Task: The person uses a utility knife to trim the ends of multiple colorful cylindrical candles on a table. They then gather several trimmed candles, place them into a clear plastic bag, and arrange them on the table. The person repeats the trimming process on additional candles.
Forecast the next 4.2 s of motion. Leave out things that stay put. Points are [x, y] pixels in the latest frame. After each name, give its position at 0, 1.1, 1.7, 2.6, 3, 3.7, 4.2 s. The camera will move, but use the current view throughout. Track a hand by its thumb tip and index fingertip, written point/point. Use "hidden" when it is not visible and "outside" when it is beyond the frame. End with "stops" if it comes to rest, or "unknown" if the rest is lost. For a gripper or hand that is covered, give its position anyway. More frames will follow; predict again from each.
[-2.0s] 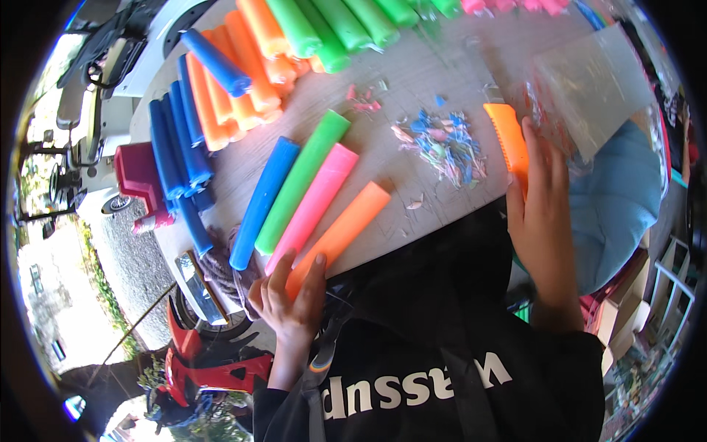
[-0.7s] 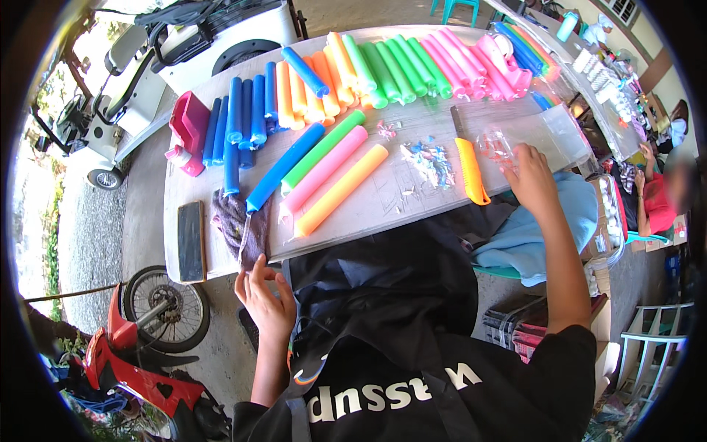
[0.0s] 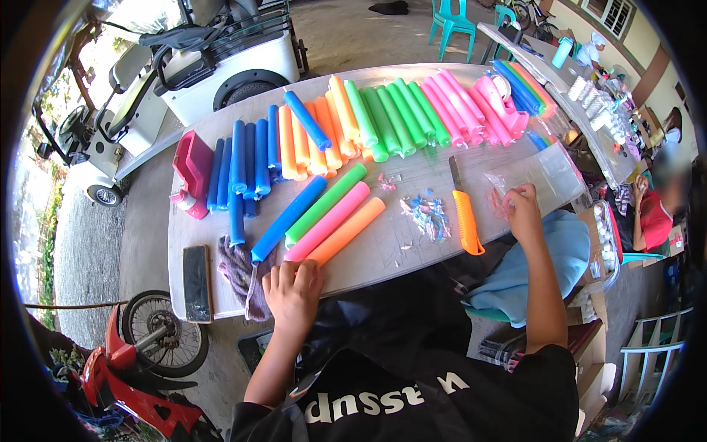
clear plastic bag: [536, 182] [536, 187] [341, 326] [291, 303] [282, 326] [273, 334] [266, 339]
left hand: [317, 273]/[311, 264] [332, 276]/[330, 262] [312, 305]/[323, 277] [213, 304]/[210, 287] [264, 327]/[271, 319] [292, 350]/[277, 351] [270, 333]/[255, 334]
right hand: [507, 204]/[508, 205] [523, 188]/[529, 184] [378, 318]/[370, 280] [311, 283]/[315, 266] [290, 318]/[287, 307] [304, 328]/[299, 322] [324, 190]/[316, 191]

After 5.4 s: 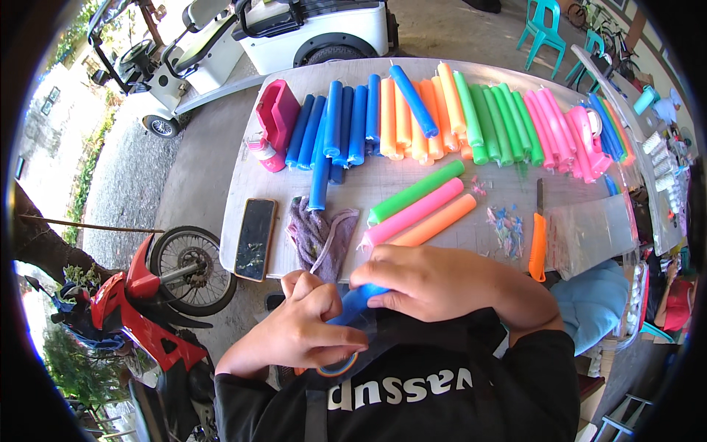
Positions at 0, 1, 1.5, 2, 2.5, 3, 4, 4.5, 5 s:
blue candle: [356, 302] [363, 304] [364, 312] [379, 299] stops
green candle: [416, 191] [416, 191] [416, 191] [416, 191] [415, 193] [435, 172] [384, 299] [366, 313] [363, 312]
pink candle: [414, 211] [414, 211] [414, 211] [414, 211] [414, 211] [414, 211] [414, 211] [407, 211] [468, 232]
clear plastic bag: [359, 318] [365, 307] [366, 313] [383, 303] [384, 302] [385, 303] [382, 308] stops
left hand: [350, 355]/[363, 346] [359, 347]/[363, 340] [359, 351]/[365, 347] [373, 340]/[375, 332] [375, 343]/[370, 335] [380, 337]/[373, 331] [388, 344]/[378, 331] [379, 356]/[370, 340] [375, 357]/[370, 345]
right hand: [377, 303]/[359, 282] [379, 310]/[370, 281] [393, 308]/[390, 299] [457, 186]/[445, 172] [461, 171]/[447, 162] [464, 165]/[459, 144] [391, 311]/[379, 285] [450, 194]/[438, 175] [532, 183]/[508, 164]

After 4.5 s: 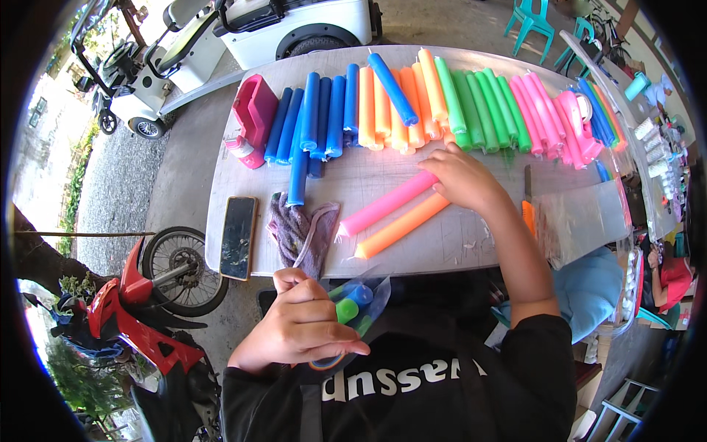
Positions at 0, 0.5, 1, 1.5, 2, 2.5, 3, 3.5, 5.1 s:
blue candle: [360, 297] [360, 298] [361, 299] [363, 301] [364, 302] [356, 321] hidden hidden [428, 253]
green candle: [346, 311] [343, 309] [344, 309] [345, 309] [345, 310] [347, 301] [362, 296] [380, 289] [412, 256]
pink candle: [390, 202] [448, 225] [363, 302] [348, 312] [332, 322] [337, 314] hidden hidden [384, 249]
orange candle: [403, 224] [403, 224] [403, 224] [403, 224] [406, 226] [461, 255] [418, 263] [447, 268] [363, 256]
clear plastic bag: [362, 307] [360, 309] [356, 317] [356, 318] [361, 310] [361, 307] [386, 306] [400, 308] [413, 220]
left hand: [362, 354]/[351, 339] [359, 355]/[352, 343] [362, 358]/[359, 344] [363, 357]/[360, 341] [351, 366]/[349, 352] [358, 357]/[354, 338] [378, 356]/[378, 333] [391, 363]/[387, 342] [381, 287]/[355, 226]
right hand: [434, 183]/[420, 164] [516, 173]/[490, 152] [382, 314]/[364, 281] [363, 320]/[349, 299] [458, 208]/[448, 188] [566, 203]/[525, 177] [458, 251]/[452, 206] [521, 233]/[495, 197] [407, 254]/[400, 227]

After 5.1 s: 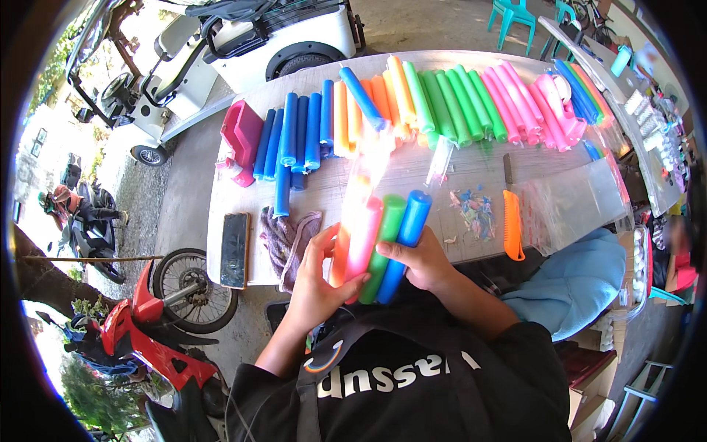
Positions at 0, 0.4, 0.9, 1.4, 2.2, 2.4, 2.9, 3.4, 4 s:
blue candle: [404, 245] [414, 244] [407, 242] [426, 235] [429, 237] [433, 235] [438, 234] [438, 228] [435, 220]
green candle: [382, 248] [394, 241] [383, 255] [406, 234] [410, 231] [413, 235] [408, 249] [398, 253] [411, 222]
pink candle: [362, 245] [373, 238] [352, 233] [383, 229] [381, 219] [370, 215] [376, 213] [379, 205] [357, 197]
orange candle: [341, 252] [358, 233] [380, 222] [364, 228] [398, 223] [399, 219] [401, 228] [401, 219] [384, 217]
clear plastic bag: [387, 215] [399, 209] [389, 212] [402, 202] [413, 201] [413, 200] [417, 200] [421, 183] [412, 173]
left hand: [365, 282]/[333, 225] [372, 274]/[341, 231] [369, 264]/[327, 227] [380, 294]/[355, 244] [376, 294]/[362, 252] [371, 295]/[367, 252] [369, 294]/[355, 234] [350, 276]/[343, 220] [350, 276]/[345, 207]
right hand: [381, 247]/[375, 222] [389, 248]/[389, 210] [389, 243]/[395, 205] [418, 207]/[417, 188] [411, 231]/[419, 184] [414, 226]/[423, 181] [419, 221]/[425, 174] [424, 207]/[426, 164] [407, 209]/[419, 163]

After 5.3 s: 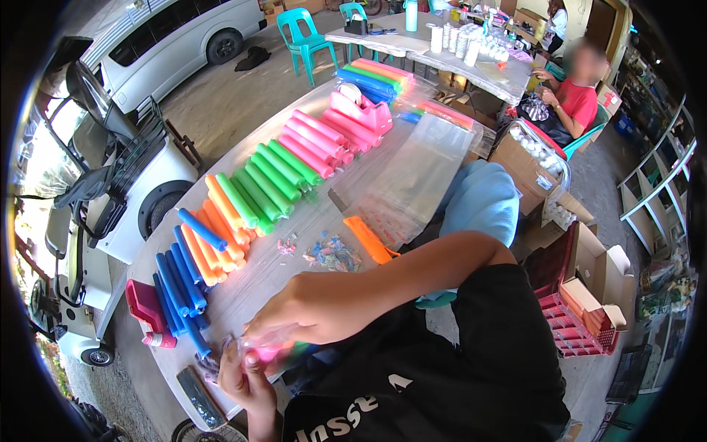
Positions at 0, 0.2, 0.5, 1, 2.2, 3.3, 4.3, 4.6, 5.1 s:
blue candle: [349, 305] [358, 307] [461, 133] [450, 123] [419, 132] stops
green candle: [296, 350] [340, 303] [452, 108] [452, 113] [415, 126] stops
pink candle: [263, 352] [296, 290] [452, 94] [459, 105] hidden hidden hidden hidden hidden
orange candle: [281, 354] [319, 297] [457, 115] [457, 111] hidden [414, 124] [414, 124] [414, 124] hidden
clear plastic bag: [276, 346] [325, 287] [458, 109] [453, 114] [426, 125] stops
blue candle: [202, 229] [202, 229] [202, 229] [202, 229] [202, 229] [204, 279] [221, 321] [214, 338] [226, 327]
blue candle: [168, 287] [168, 287] [168, 287] [168, 287] [168, 287] [175, 282] [195, 303] [187, 341] [207, 332]
blue candle: [196, 336] [196, 336] [196, 336] [196, 336] [196, 336] [196, 336] [202, 327] [214, 356] [225, 347]
orange candle: hidden hidden hidden hidden hidden [197, 249] [197, 249] [197, 249] [221, 259]
orange candle: hidden hidden hidden hidden hidden [207, 238] [207, 238] [207, 238] [223, 248]
left hand: [250, 352]/[243, 334] [231, 345]/[223, 319] [250, 336]/[246, 327] [256, 340]/[253, 334] [265, 334]/[261, 334] [198, 303]/[181, 307] [245, 324]/[201, 310] [221, 338]/[190, 324] [244, 335]/[212, 322]
right hand: [274, 343]/[246, 338] [328, 242]/[309, 236] [511, 89]/[504, 82] [495, 113]/[492, 112] [437, 84]/[448, 66] [196, 281]/[195, 273] [233, 343]/[203, 286] [235, 319]/[203, 281] [261, 289]/[243, 277]

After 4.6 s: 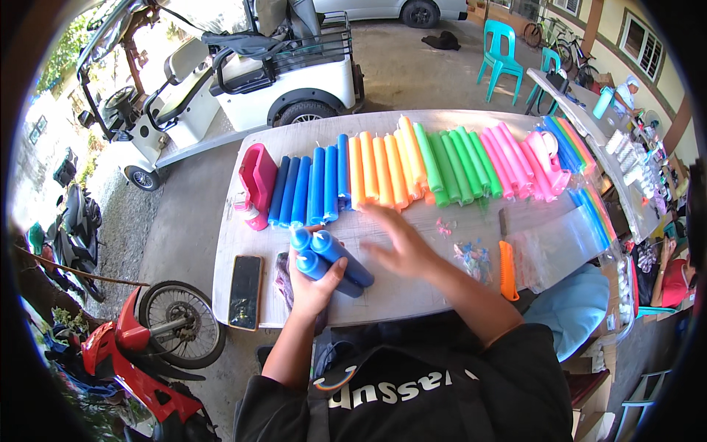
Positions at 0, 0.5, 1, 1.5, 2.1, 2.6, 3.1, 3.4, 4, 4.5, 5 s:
blue candle: [340, 259] [354, 256] [349, 254] [374, 261] [373, 258] [375, 256] [372, 254] [371, 253] [376, 246] [394, 253] [435, 266]
blue candle: [304, 242] [328, 247] [322, 245] [352, 250] [349, 251] [350, 262] [351, 272] [352, 274] [358, 269] [325, 256] [369, 166]
blue candle: [323, 273] [336, 272] [334, 270] [358, 282] [359, 282] [367, 284] [370, 290] [372, 291] [369, 296] [335, 268] [375, 169]
orange candle: [382, 171] [385, 195] [390, 205] [398, 270] [396, 270] [393, 275] [390, 272] [390, 270] [384, 272] [356, 260] [390, 172]
orange candle: [395, 169] [399, 188] [399, 192] [394, 242] [387, 238] [392, 239] [393, 241] [393, 241] [401, 246] [418, 248] [461, 253]
left hand: [345, 263]/[317, 227] [362, 274]/[340, 241] [362, 267]/[336, 239] [390, 280]/[348, 230] [384, 293]/[339, 235] [399, 298]/[335, 249] [399, 300]/[340, 257] [399, 300]/[343, 260] [391, 295]/[361, 256] [365, 275]/[355, 256] [391, 170]/[384, 169]
right hand: [361, 254]/[361, 201] [390, 243]/[385, 222] [392, 233]/[403, 196] [382, 294]/[388, 224] [393, 290]/[390, 224] [391, 293]/[388, 230] [387, 292]/[389, 232] [385, 291]/[389, 232] [391, 269]/[372, 245] [391, 262]/[384, 251] [439, 254]/[430, 250]

